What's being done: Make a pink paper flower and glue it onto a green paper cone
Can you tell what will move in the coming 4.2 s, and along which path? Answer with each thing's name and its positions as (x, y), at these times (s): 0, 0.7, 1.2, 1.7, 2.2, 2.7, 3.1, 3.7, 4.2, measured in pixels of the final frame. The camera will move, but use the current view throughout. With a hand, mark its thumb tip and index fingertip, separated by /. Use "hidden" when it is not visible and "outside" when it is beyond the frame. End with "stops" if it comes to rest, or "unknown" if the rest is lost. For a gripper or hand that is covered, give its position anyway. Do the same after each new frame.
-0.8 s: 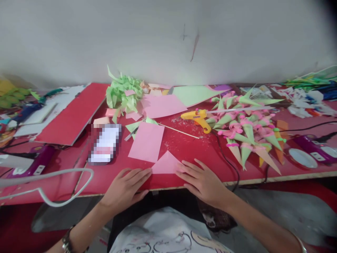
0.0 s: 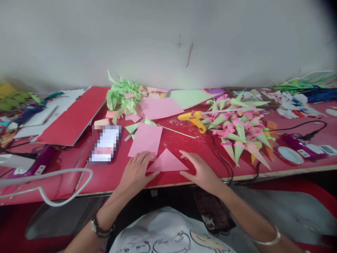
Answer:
folded pink paper triangle: (167, 162) (169, 167) (164, 177) (158, 166) (160, 154) (158, 147) stops
left hand: (156, 170)/(155, 157) (154, 169)/(161, 172) (152, 169)/(147, 175) (144, 158)/(138, 162) (147, 165)/(152, 153) (144, 157)/(140, 163) (153, 152)/(155, 158) (152, 154)/(154, 161) (154, 154)/(155, 159)
right hand: (182, 170)/(179, 153) (177, 187)/(169, 168) (183, 186)/(168, 164) (174, 167)/(164, 161) (175, 150)/(171, 150) (174, 150)/(180, 155) (170, 150)/(176, 145) (161, 154)/(160, 153) (160, 156)/(159, 153)

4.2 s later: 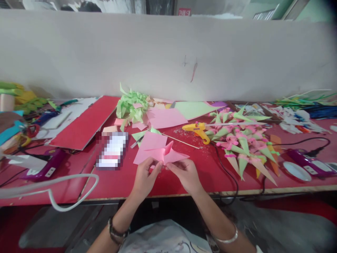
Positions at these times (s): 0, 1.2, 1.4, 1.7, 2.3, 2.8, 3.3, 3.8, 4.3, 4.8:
folded pink paper triangle: (165, 155) (166, 164) (165, 168) (165, 165) (165, 166) (166, 169) (166, 161) (162, 153) (162, 136) (163, 139)
left hand: (161, 162)/(161, 167) (166, 174)/(164, 174) (170, 172)/(166, 173) (166, 168)/(167, 169) (166, 167)/(167, 174) (168, 169)/(160, 180) (161, 164)/(157, 175) (162, 147)/(154, 155) (161, 133)/(156, 140) (160, 136)/(155, 145)
right hand: (167, 164)/(165, 161) (169, 168)/(166, 168) (169, 172)/(163, 169) (167, 172)/(162, 168) (173, 160)/(172, 160) (169, 167)/(169, 172) (170, 160)/(172, 166) (164, 155)/(167, 160) (166, 138)/(171, 146) (166, 150)/(161, 140)

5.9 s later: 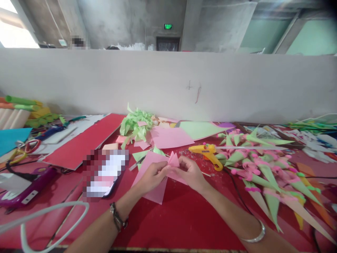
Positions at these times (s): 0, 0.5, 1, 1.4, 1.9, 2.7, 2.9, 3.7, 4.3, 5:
left hand: (171, 166)/(165, 176) (172, 167)/(169, 177) (162, 160)/(157, 168) (151, 155)/(143, 149) (169, 162)/(165, 173) (170, 164)/(169, 175) (170, 164)/(170, 177) (177, 171)/(172, 180) (179, 175)/(178, 186) (173, 168)/(166, 183)
right hand: (171, 168)/(176, 170) (174, 165)/(177, 156) (176, 160)/(174, 154) (176, 161)/(175, 155) (176, 163)/(172, 152) (172, 168)/(177, 172) (172, 166)/(180, 171) (175, 163)/(178, 169) (180, 160)/(181, 168) (178, 162)/(179, 176)

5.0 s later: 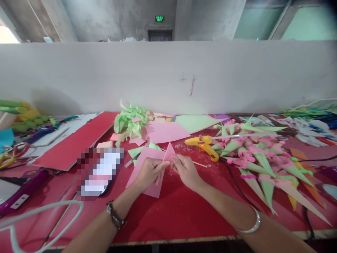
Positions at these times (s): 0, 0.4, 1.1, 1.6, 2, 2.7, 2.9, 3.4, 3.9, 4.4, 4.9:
folded pink paper triangle: (170, 155) (167, 153) hidden hidden hidden (143, 155) stops
rectangular pink paper sheet: (147, 172) (147, 172) (144, 178) (152, 172) (159, 170) (174, 207) (172, 204) (178, 200) (175, 195) (174, 193) (174, 192)
left hand: (169, 162)/(162, 177) (165, 160)/(163, 176) (144, 144)/(149, 152) (144, 146)/(148, 154) (142, 146)/(147, 155) (163, 215)/(167, 176) (166, 211)/(168, 177) (171, 210)/(172, 176) (174, 208)/(172, 176) (173, 210)/(170, 174) (173, 212)/(172, 175)
right hand: (172, 155)/(174, 169) (171, 155)/(170, 166) (163, 164)/(157, 160) (172, 158)/(158, 148) (175, 163)/(168, 166) (190, 207)/(181, 206) (190, 212)/(185, 213) (189, 194)/(192, 196) (178, 181)/(184, 186) (174, 181)/(182, 186) (175, 179)/(181, 185)

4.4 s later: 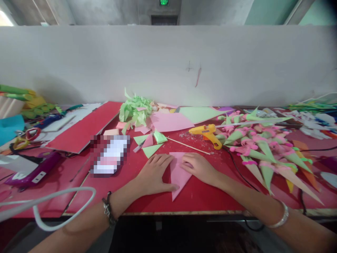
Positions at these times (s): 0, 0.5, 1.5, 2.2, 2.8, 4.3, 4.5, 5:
rectangular pink paper sheet: (179, 173) (179, 172) (179, 172) (181, 171) (183, 170) (182, 182) (182, 179) (181, 177)
left hand: (177, 189)/(175, 158) (177, 190)/(176, 160) (176, 199)/(182, 175) unknown
right hand: (178, 164)/(186, 169) (179, 163)/(184, 169) (182, 163)/(182, 163) (197, 187)/(186, 186) (214, 167)/(201, 164) (199, 182)/(190, 182) (192, 187)/(186, 186) (193, 190)/(184, 188)

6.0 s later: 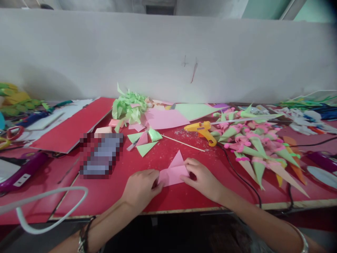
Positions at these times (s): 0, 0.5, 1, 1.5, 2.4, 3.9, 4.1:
rectangular pink paper sheet: (175, 172) (174, 171) (172, 173) (174, 173) (173, 170) (180, 189) (184, 194)
left hand: (160, 181)/(153, 186) (161, 189)/(172, 184) (147, 195)/(161, 189) (142, 194)/(160, 189) (169, 187)/(167, 173) (167, 168)/(164, 170) (166, 166)/(162, 173)
right hand: (181, 175)/(189, 180) (181, 175)/(188, 180) (181, 185)/(166, 189) (207, 186)/(183, 184) (176, 181)/(171, 174) (172, 172)/(178, 176) (177, 172)/(184, 184)

